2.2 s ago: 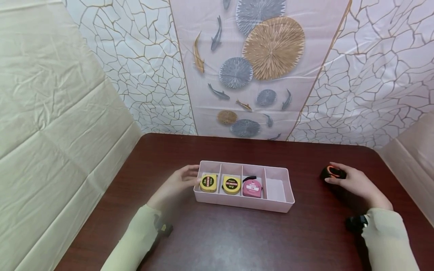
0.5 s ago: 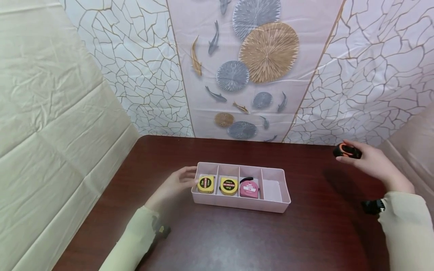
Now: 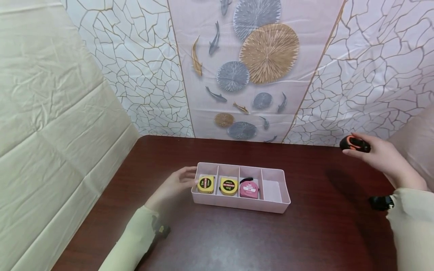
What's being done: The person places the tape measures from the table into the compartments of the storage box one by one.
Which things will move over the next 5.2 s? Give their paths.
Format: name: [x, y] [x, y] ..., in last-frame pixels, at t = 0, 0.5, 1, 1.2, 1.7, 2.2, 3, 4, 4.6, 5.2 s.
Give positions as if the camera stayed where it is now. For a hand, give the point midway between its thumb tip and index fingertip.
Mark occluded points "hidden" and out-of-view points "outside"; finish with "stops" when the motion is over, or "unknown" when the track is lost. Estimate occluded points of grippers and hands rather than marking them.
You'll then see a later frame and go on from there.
black and orange tape measure: [355, 145] [362, 137] [356, 133] [351, 131] [338, 127] [324, 122] [304, 122] [281, 140] [274, 150] [269, 155]
right hand: [349, 139] [356, 131] [349, 129] [344, 127] [333, 124] [320, 121] [303, 125] [280, 143] [273, 152] [268, 156]

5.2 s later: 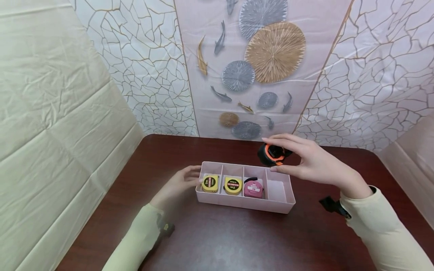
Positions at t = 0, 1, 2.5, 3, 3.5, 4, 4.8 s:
black and orange tape measure: [274, 154] [275, 160] [278, 179] [276, 184] [274, 187] [276, 186] [279, 187]
right hand: [273, 156] [274, 162] [277, 180] [274, 185] [273, 188] [274, 187] [278, 189]

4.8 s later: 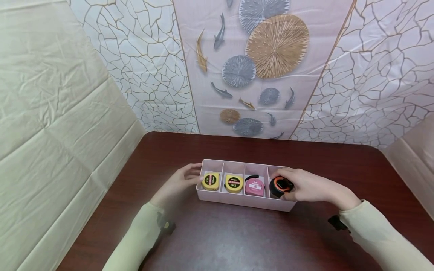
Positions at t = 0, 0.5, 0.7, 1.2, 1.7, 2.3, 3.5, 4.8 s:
black and orange tape measure: [281, 186] [281, 183] [281, 183] [281, 179] [280, 179] [279, 176] [281, 173] [283, 173]
right hand: [280, 188] [279, 185] [278, 183] [277, 182] [277, 180] [278, 178] [278, 174] [281, 172]

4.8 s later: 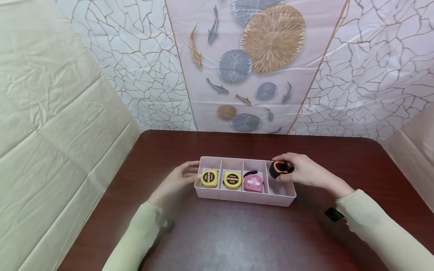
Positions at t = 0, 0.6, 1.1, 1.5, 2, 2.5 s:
black and orange tape measure: [281, 169] [280, 171] [282, 171] [283, 172] [279, 184] [279, 184]

